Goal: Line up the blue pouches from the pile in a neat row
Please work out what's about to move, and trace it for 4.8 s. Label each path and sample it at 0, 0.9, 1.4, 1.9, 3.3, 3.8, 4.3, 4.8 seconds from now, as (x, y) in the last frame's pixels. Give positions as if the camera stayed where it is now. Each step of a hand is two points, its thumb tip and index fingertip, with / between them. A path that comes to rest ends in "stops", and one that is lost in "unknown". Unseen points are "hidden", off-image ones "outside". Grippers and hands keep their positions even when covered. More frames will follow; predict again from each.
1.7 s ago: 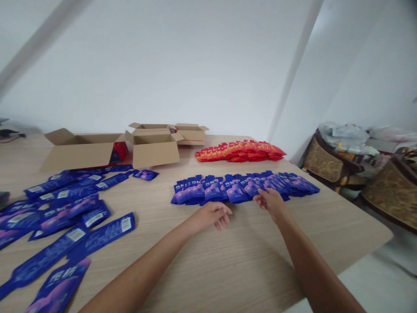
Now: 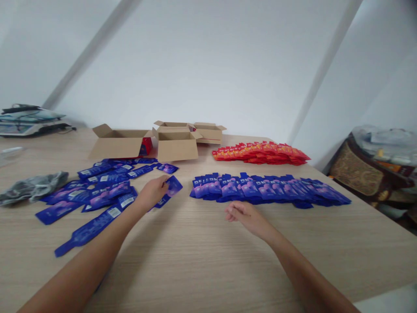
blue pouch: (168, 189) (221, 173) (229, 180) (227, 187) (226, 186) (226, 186) hidden hidden
blue pouch: hidden hidden hidden hidden (160, 175) (193, 158) (231, 181) (228, 183)
left hand: (168, 185)/(173, 182) (214, 175)/(209, 181) (227, 185)/(229, 207) (211, 189)/(214, 184) (158, 184)/(162, 176) (184, 166)/(182, 171) (232, 199)/(232, 209) (236, 201)/(231, 210)
right hand: (228, 208)/(227, 215) (241, 187)/(237, 184) (237, 181)/(239, 192) (234, 183)/(234, 187) (233, 193)/(238, 205) (228, 197)/(227, 204) (237, 192)/(236, 193) (239, 191)/(239, 202)

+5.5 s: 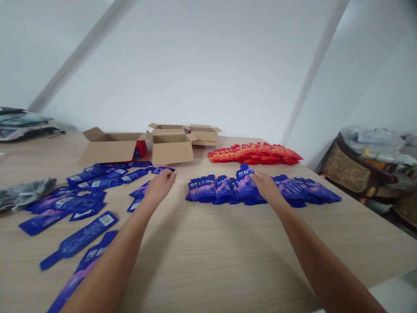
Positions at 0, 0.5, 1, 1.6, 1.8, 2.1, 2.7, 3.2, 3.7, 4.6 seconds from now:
blue pouch: (140, 190) (148, 186) (159, 168) (215, 184) (220, 186) (232, 184) (207, 183) (207, 188) (207, 190) hidden
blue pouch: (136, 204) (136, 204) (136, 204) (136, 204) (136, 204) (136, 204) (136, 204) (136, 204) (159, 198) (226, 180)
left hand: (177, 175)/(175, 180) (152, 191)/(145, 187) (157, 175)/(159, 176) (220, 192)/(216, 195) (223, 195)/(218, 201) (228, 198)/(229, 213) (209, 182)/(202, 191) (211, 187)/(201, 197) unknown
right hand: (251, 174)/(252, 183) (243, 176)/(248, 184) (246, 178)/(250, 184) (228, 188)/(224, 199) (229, 191)/(223, 194) (237, 190)/(234, 187) (233, 190)/(230, 188) (237, 188)/(234, 189) (237, 188)/(233, 189) (226, 196)/(226, 207)

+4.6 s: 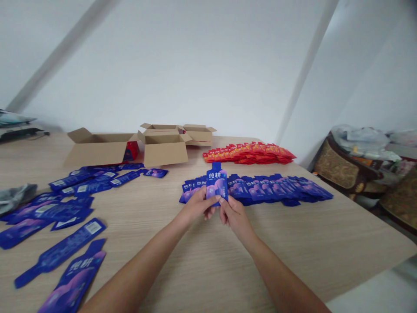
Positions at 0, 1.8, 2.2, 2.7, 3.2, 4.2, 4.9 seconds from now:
blue pouch: (75, 280) hidden hidden (163, 184) (201, 187) (252, 179) (247, 188)
right hand: (220, 198)/(220, 210) (225, 194)/(221, 199) (238, 184)/(234, 188) (238, 182)/(234, 182) (211, 198)/(213, 210) (261, 177)/(263, 183) (259, 187)/(263, 195)

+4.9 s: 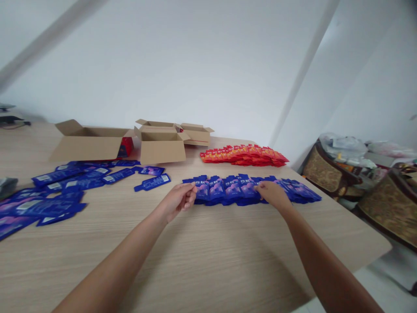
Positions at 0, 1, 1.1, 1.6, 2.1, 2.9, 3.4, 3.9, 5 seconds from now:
blue pouch: (154, 183) (168, 179) (187, 190) (213, 199) hidden hidden hidden hidden hidden
blue pouch: (119, 176) (119, 176) (119, 176) (119, 176) (119, 176) (119, 176) (123, 174) (138, 173) (226, 176)
left hand: (196, 183)/(196, 192) (160, 178)/(158, 182) (172, 182)/(169, 184) (195, 189)/(195, 187) (183, 174)/(184, 177) (151, 180)/(150, 179) (121, 178)/(110, 172) (131, 184)/(131, 187) (226, 194)/(219, 203)
right hand: (257, 187)/(260, 196) (226, 196)/(223, 188) (218, 195)/(218, 183) (232, 192)/(234, 205) unknown

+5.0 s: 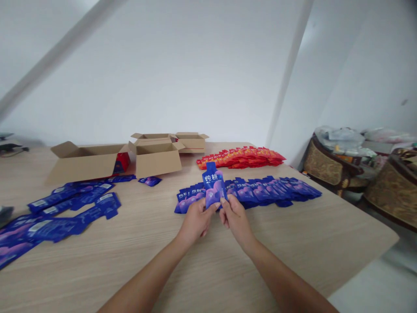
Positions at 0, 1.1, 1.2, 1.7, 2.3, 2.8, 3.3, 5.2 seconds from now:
blue pouch: (150, 181) (150, 181) (150, 181) (153, 181) (162, 176) (231, 181) (233, 184) (272, 186)
left hand: (219, 202)/(213, 211) (161, 185)/(162, 185) (154, 188)/(152, 182) (150, 189)/(150, 191) (152, 191)/(151, 187) (230, 197)/(222, 193) (233, 199)/(233, 209) (203, 192)/(206, 207)
right hand: (223, 197)/(224, 207) (269, 187)/(272, 189) (257, 186)/(259, 185) (229, 207)/(226, 203) (204, 213)/(197, 206) (232, 190)/(230, 197) (238, 194)/(236, 201) (282, 186)/(279, 187)

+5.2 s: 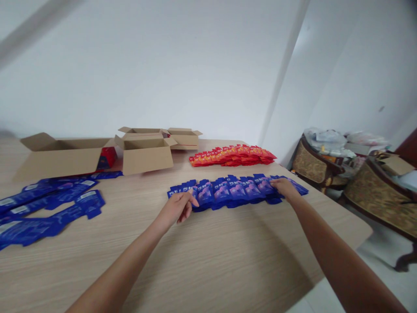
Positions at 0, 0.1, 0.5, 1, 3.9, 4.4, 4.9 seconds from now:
blue pouch: (263, 184) (261, 183) (244, 176) (232, 191) hidden hidden hidden
left hand: (194, 190)/(197, 205) (196, 190)/(200, 204) (225, 183)/(227, 190) (230, 192)/(223, 204) unknown

